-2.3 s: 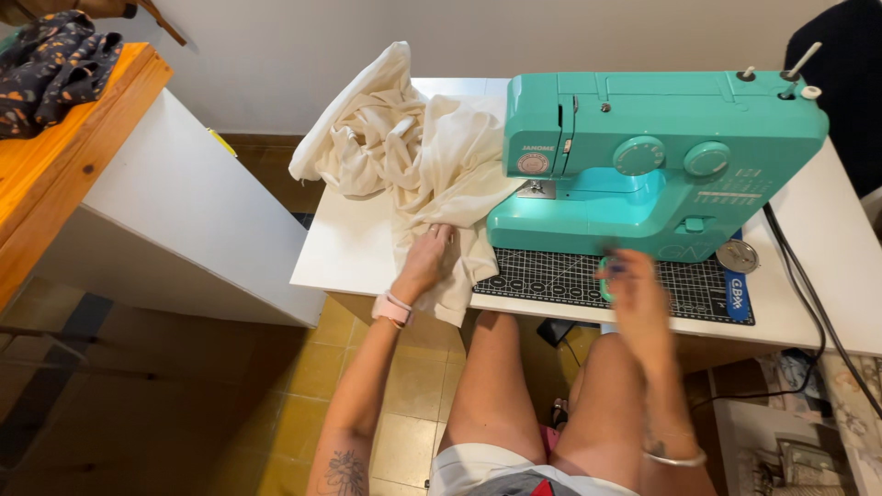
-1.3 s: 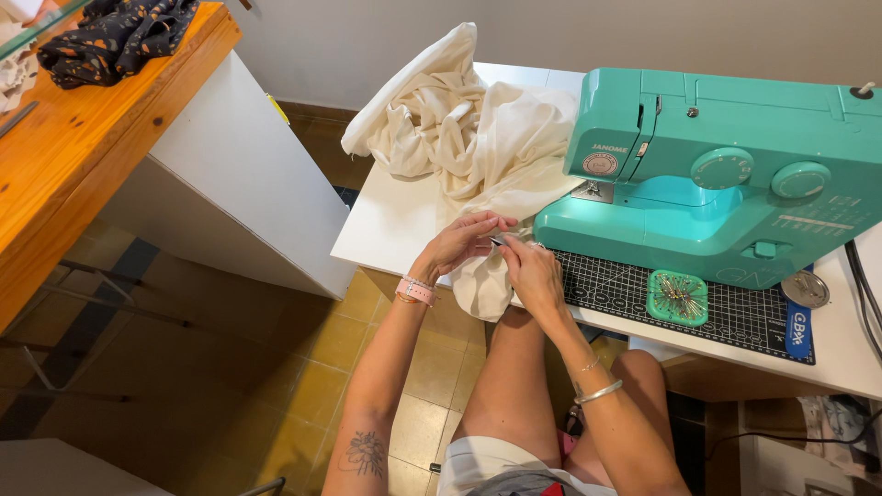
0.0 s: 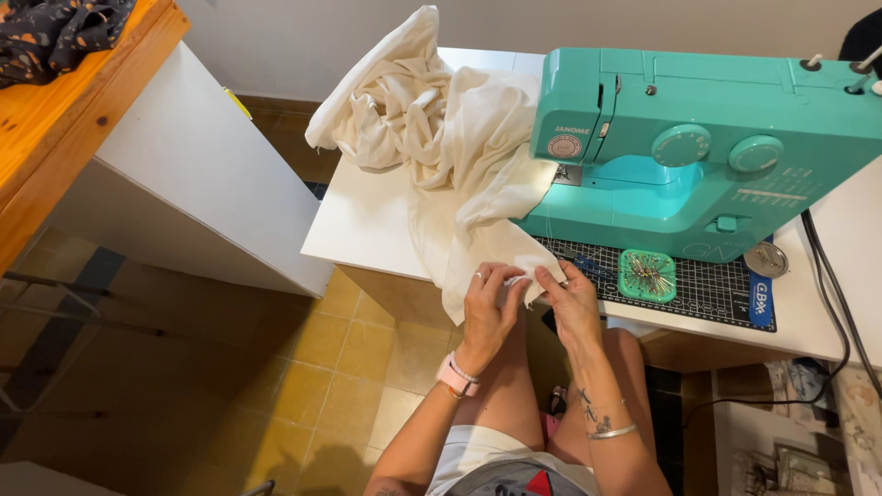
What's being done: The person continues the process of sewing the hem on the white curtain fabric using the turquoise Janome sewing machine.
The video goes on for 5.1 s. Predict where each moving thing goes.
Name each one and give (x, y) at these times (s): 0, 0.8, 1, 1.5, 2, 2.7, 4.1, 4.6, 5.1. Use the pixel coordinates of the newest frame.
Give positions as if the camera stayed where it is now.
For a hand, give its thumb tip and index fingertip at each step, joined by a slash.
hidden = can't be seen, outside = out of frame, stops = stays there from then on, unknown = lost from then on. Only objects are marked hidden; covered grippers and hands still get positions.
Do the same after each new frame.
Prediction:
white curtain fabric: (455, 172) (462, 170) (462, 169) (472, 193) (466, 185) (456, 171) (464, 186) (463, 183) (467, 177)
left hand: (527, 278)/(521, 274) (541, 266)/(539, 269) (530, 265)/(528, 267) (507, 368)/(498, 364) (516, 277)/(516, 277) (469, 267)/(464, 267) (476, 259)/(466, 272) (466, 232)/(448, 231) (491, 223)/(479, 214)
right hand: (535, 266)/(540, 262) (552, 264)/(555, 265) (567, 265)/(572, 272) (528, 276)/(541, 262) (522, 287)/(537, 282) (583, 237)/(589, 236) (508, 212)/(502, 211) (504, 234)/(508, 220) (509, 223)/(510, 229)

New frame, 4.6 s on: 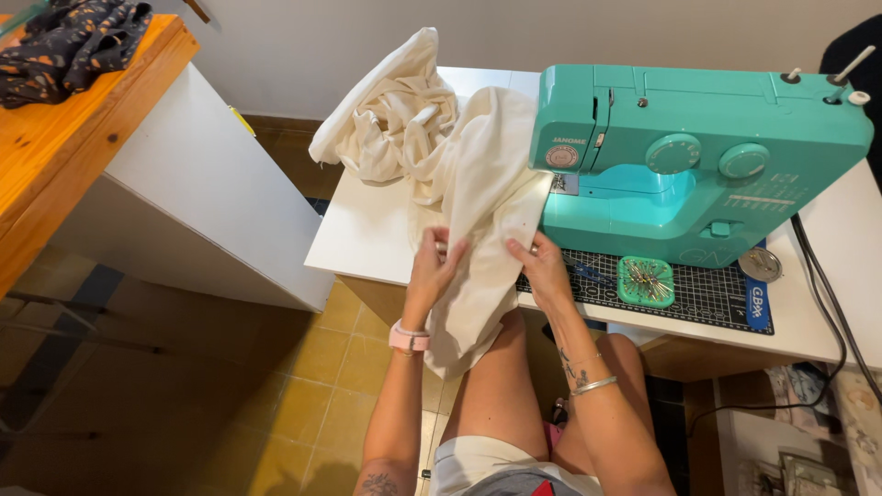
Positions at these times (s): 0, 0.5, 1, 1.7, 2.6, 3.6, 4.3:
white curtain fabric: (466, 193) (469, 187) (466, 183) (462, 185) (430, 196) (431, 180) (430, 187)
left hand: (469, 239)/(451, 239) (493, 232)/(481, 224) (502, 231)/(487, 217) (471, 157)/(467, 168) (479, 214)/(478, 219) (506, 195)/(484, 176) (469, 218)/(459, 212)
right hand: (506, 242)/(509, 228) (511, 231)/(512, 236) (504, 245)/(511, 247) (529, 234)/(531, 224) (487, 270)/(498, 217) (661, 277)/(664, 273) (480, 226)/(486, 213)

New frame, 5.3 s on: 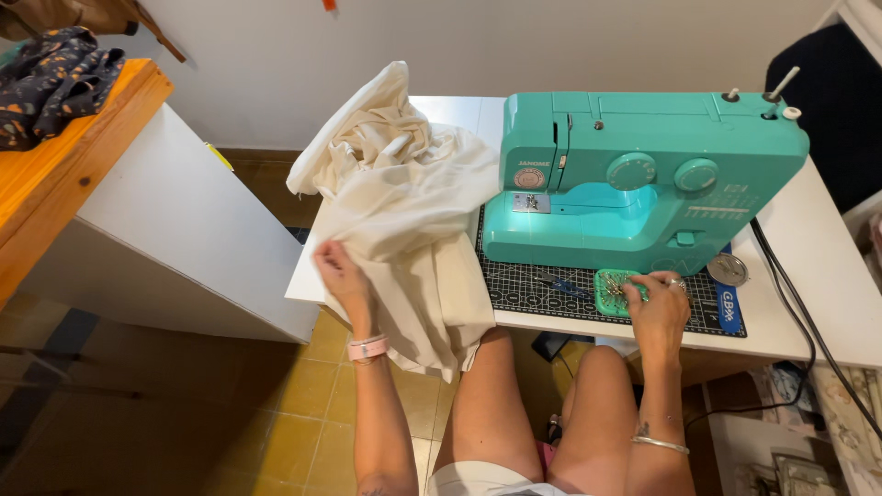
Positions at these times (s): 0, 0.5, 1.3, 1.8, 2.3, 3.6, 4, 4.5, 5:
white curtain fabric: (411, 214) (403, 213) (387, 216) (382, 219) (375, 227) (413, 236) (406, 254) (407, 285) (407, 253)
left hand: (331, 247)/(332, 242) (410, 259)/(398, 243) (448, 239)/(434, 219) (392, 260)/(400, 255) (393, 220)/(399, 214) unknown
right hand: (628, 286)/(634, 280) (512, 268)/(511, 262) (446, 257)/(448, 245) (470, 264)/(479, 239) (404, 242)/(400, 186) (456, 300)/(462, 295) (544, 243)/(539, 245) (477, 267)/(486, 247) (583, 356)/(572, 317)

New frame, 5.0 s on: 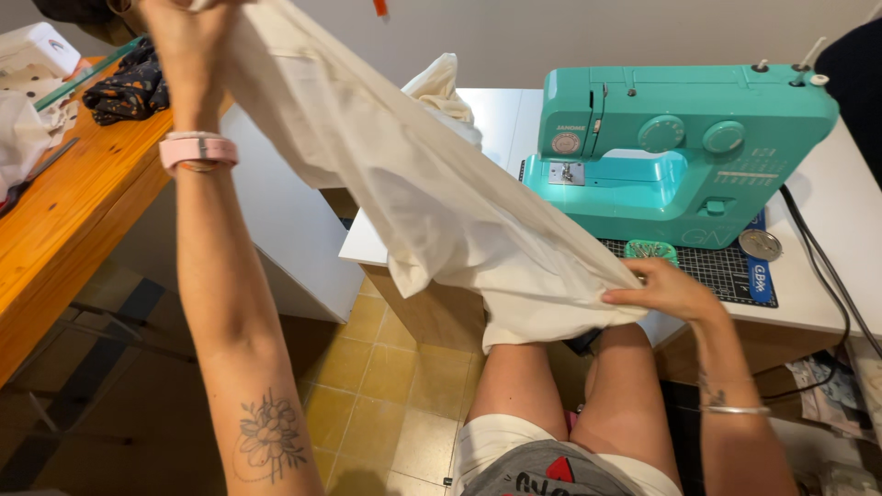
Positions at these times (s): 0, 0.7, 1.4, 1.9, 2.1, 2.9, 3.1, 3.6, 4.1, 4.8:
white curtain fabric: (448, 207) (522, 285) (484, 216) (456, 202) (476, 312) (497, 270) (483, 285) (511, 295) (492, 279) (481, 261)
right hand: (606, 301)/(597, 270) (646, 198)/(656, 207) (706, 263)/(716, 269) outside unknown

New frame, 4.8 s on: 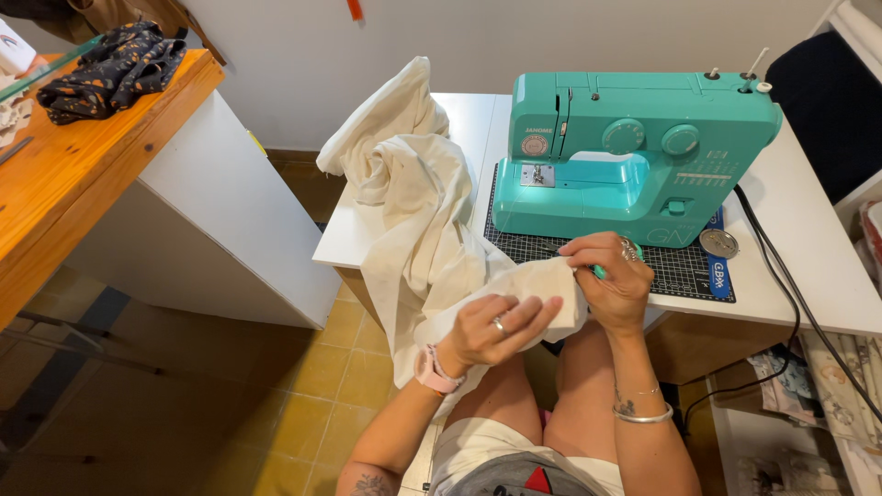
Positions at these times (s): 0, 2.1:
white curtain fabric: (448, 262) (477, 241)
left hand: (546, 307)/(555, 301) (309, 350)/(292, 367)
right hand: (564, 247)/(564, 261) (604, 7)/(614, 3)

